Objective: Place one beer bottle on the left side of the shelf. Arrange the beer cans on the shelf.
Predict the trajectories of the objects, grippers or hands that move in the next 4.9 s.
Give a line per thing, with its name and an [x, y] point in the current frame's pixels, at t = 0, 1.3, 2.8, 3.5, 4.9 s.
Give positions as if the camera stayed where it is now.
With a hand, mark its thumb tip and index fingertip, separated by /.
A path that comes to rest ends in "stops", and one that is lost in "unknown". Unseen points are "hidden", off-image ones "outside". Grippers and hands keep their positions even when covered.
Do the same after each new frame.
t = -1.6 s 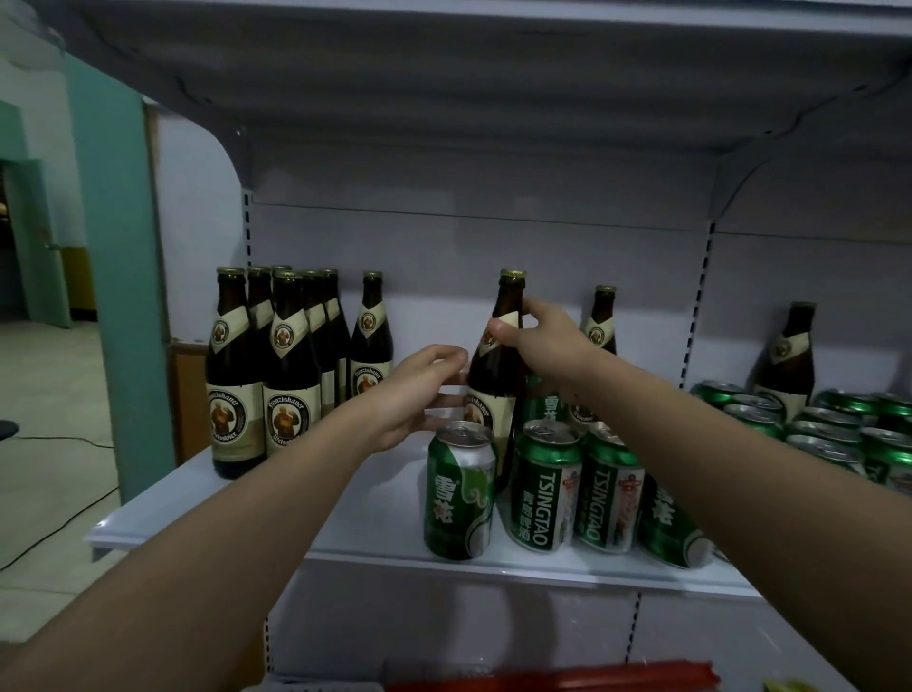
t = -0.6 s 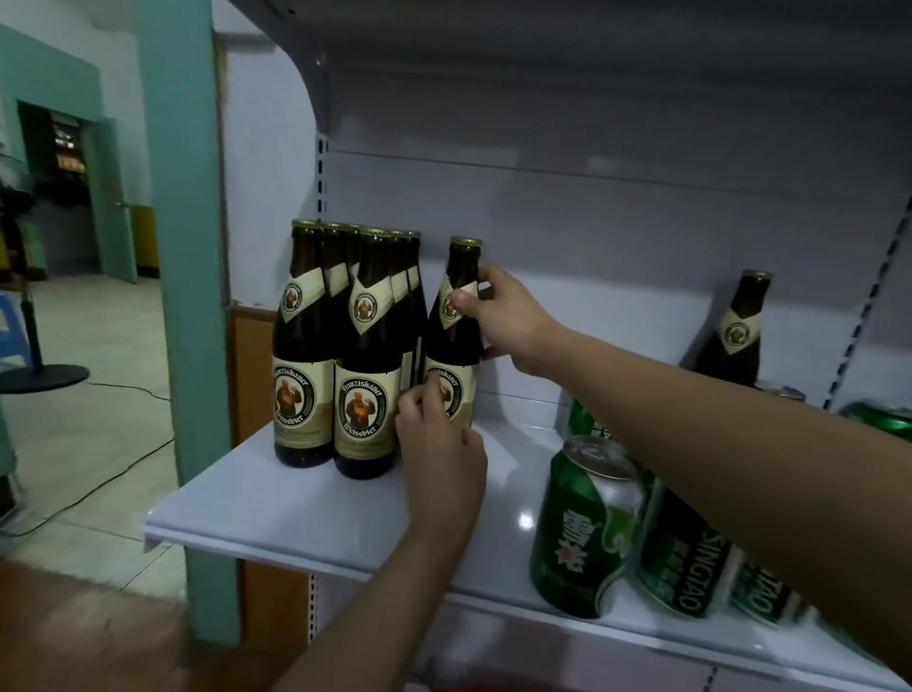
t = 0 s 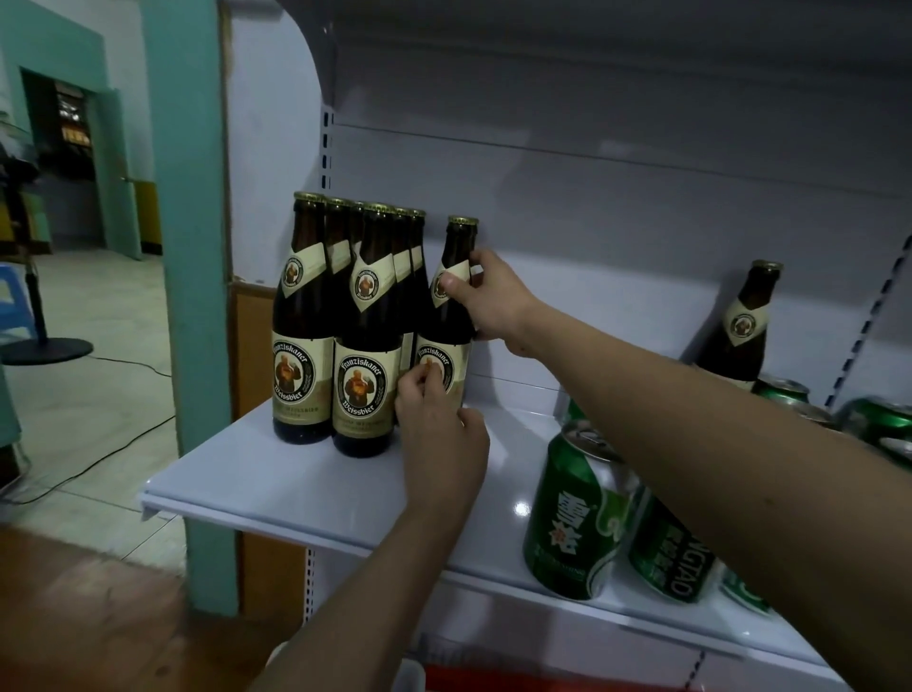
brown beer bottle with cream label: [446, 331] [469, 326] stops
brown beer bottle with cream label: [734, 350] [731, 365] [670, 229] [448, 320] [440, 340]
left hand: [455, 412]/[436, 363] [752, 318]/[714, 293] [700, 107]/[684, 126] [494, 224]/[457, 232] [628, 388]/[561, 386]
right hand: [443, 274]/[457, 263] [768, 327]/[775, 325] [667, 259]/[673, 226] [433, 352]/[443, 314] [596, 376]/[580, 384]

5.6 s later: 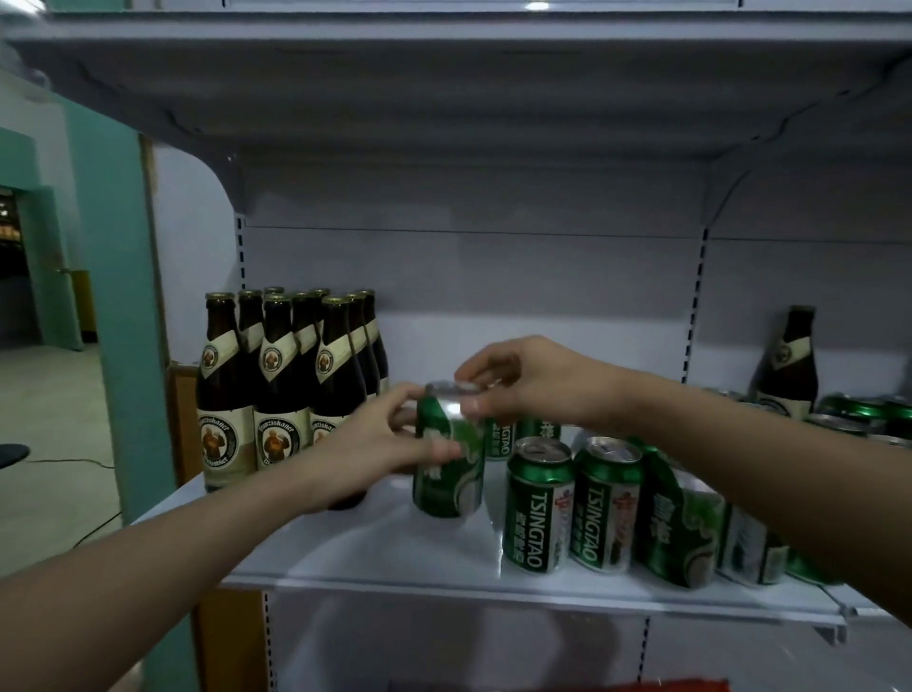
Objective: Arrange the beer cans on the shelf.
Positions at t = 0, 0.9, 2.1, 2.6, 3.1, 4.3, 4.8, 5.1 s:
green Sprite can: [449, 449] [598, 363] [910, 525] [897, 523] stops
green drink can: hidden hidden hidden hidden [555, 456] [529, 426] [554, 445] [572, 444]
left hand: [459, 451]/[451, 399] [618, 345]/[603, 325] outside/[898, 472] [777, 351]/[767, 335] [532, 437]/[527, 418] [526, 447]/[501, 412] [518, 481]/[519, 443] unknown
right hand: [462, 409]/[454, 380] [600, 320]/[608, 329] outside [831, 334]/[829, 344] [567, 425]/[557, 422] [532, 431]/[509, 389] [532, 414]/[529, 418] [537, 432]/[537, 434]

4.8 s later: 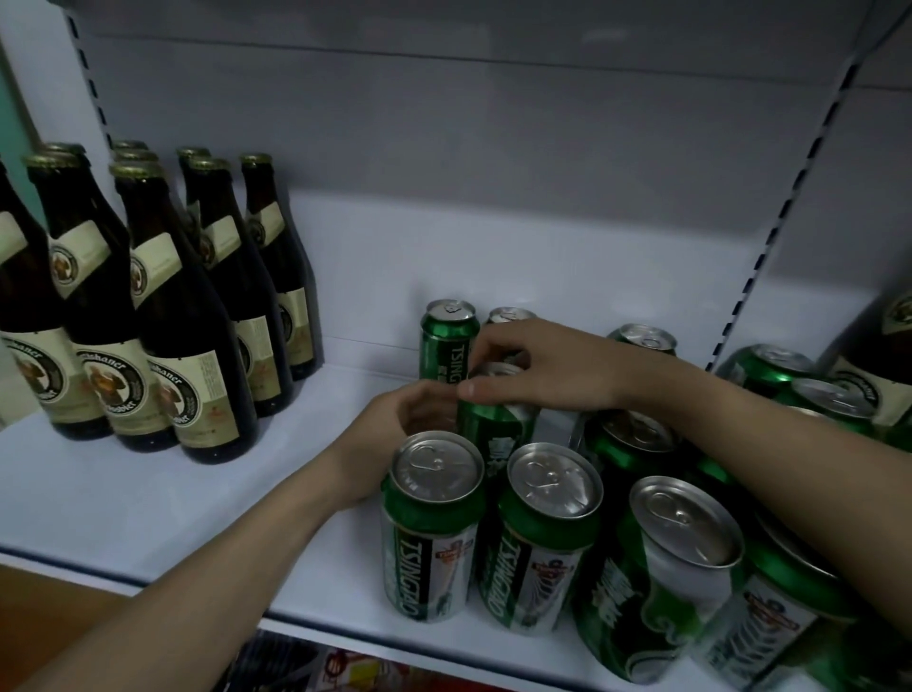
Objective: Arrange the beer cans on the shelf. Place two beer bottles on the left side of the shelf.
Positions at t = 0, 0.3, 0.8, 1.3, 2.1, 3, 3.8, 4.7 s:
green drink can: [496, 421] [512, 433] [517, 418] stops
brown beer bottle with cream label: [879, 364] [879, 364] [879, 364] [879, 364] outside outside [646, 162] [333, 272]
right hand: [456, 384]/[466, 379] [464, 408]/[471, 404] [503, 325]/[504, 329] [769, 229]/[770, 269] outside outside [721, 48]/[711, 62] [319, 222]/[340, 208]

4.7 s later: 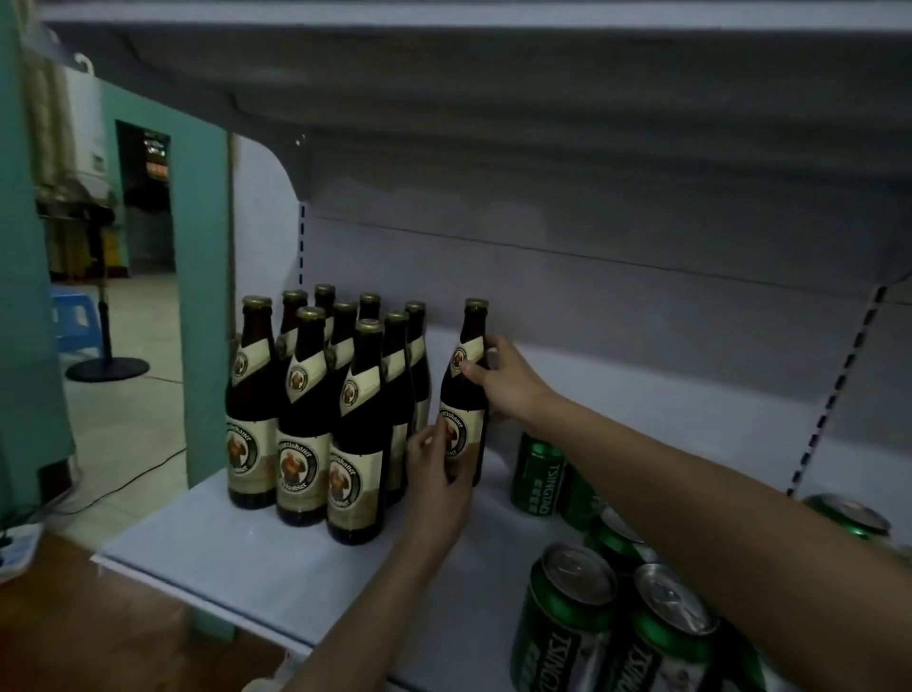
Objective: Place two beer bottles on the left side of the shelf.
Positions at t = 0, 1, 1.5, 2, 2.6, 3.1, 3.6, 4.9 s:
brown beer bottle with cream label: outside outside outside outside outside outside outside [700, 364]
left hand: [466, 452]/[448, 411] [512, 438]/[512, 417] [841, 413]/[812, 421] outside outside outside outside [746, 252]/[703, 278]
right hand: [461, 359]/[472, 346] [535, 380]/[546, 402] [874, 431]/[893, 467] outside outside outside outside [708, 408]/[688, 387]

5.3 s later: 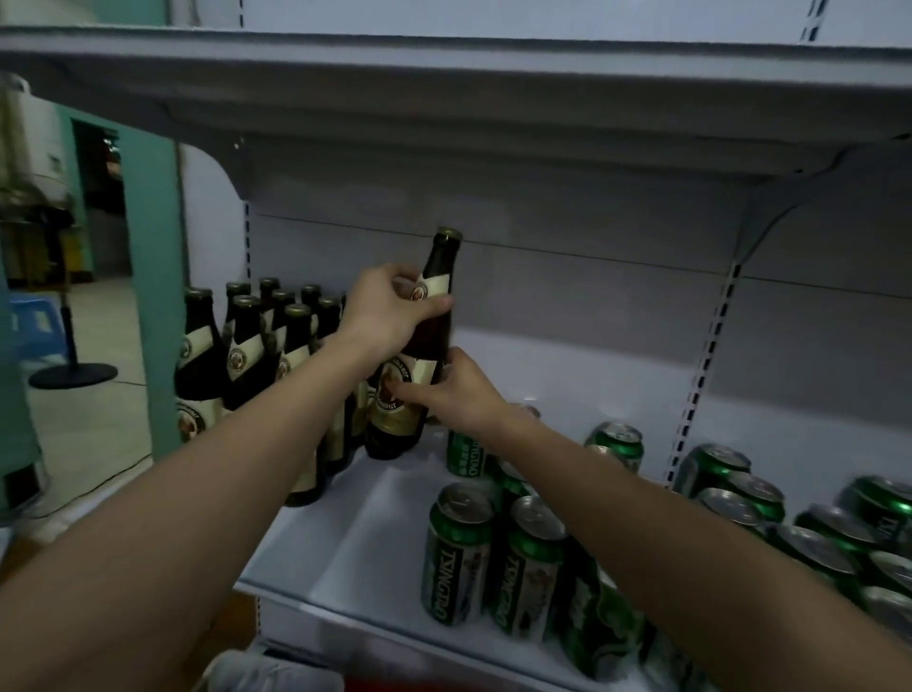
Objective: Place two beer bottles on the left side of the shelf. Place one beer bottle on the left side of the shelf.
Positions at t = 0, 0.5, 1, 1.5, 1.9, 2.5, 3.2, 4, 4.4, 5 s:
brown beer bottle with cream label: [413, 350] [379, 399] [373, 401] [366, 396] stops
left hand: [454, 295]/[425, 274] [394, 356]/[375, 342] [386, 360]/[364, 340] [492, 349]/[470, 330] [720, 379]/[676, 356] outside outside outside outside outside
right hand: [392, 387]/[405, 365] [357, 443]/[373, 413] [366, 441]/[369, 423] [506, 366]/[516, 382] [710, 386]/[709, 368] outside outside outside outside outside

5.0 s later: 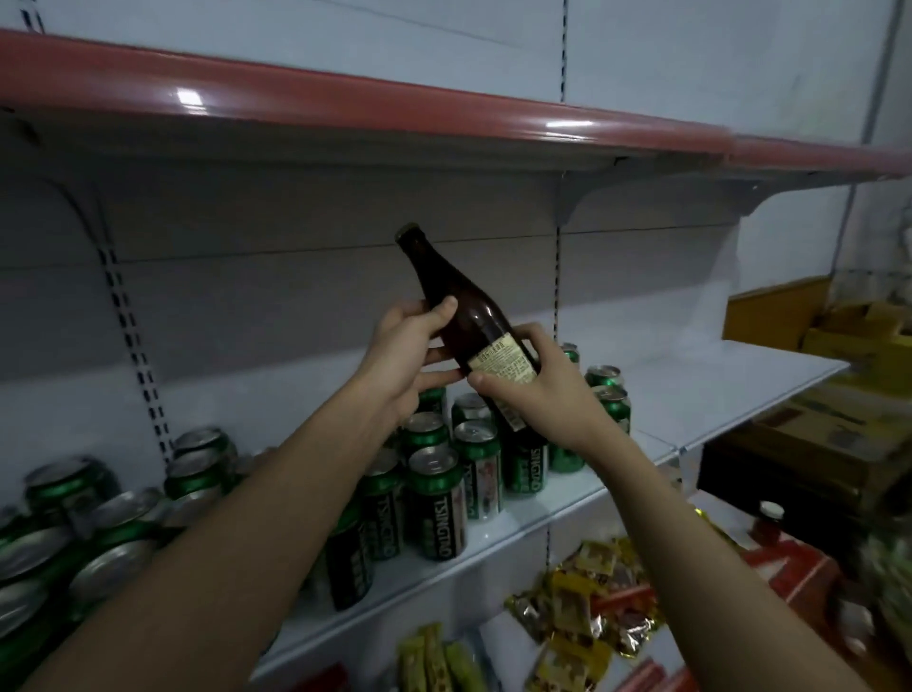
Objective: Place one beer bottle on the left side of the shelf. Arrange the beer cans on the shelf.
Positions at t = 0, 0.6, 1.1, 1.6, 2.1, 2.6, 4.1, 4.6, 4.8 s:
brown beer bottle with cream label: [477, 335] [155, 526] outside outside outside outside outside stops
left hand: [454, 303]/[447, 307] [238, 435]/[224, 445] outside outside outside outside outside outside outside
right hand: [471, 378]/[498, 341] [172, 600]/[246, 520] outside outside outside outside outside outside outside

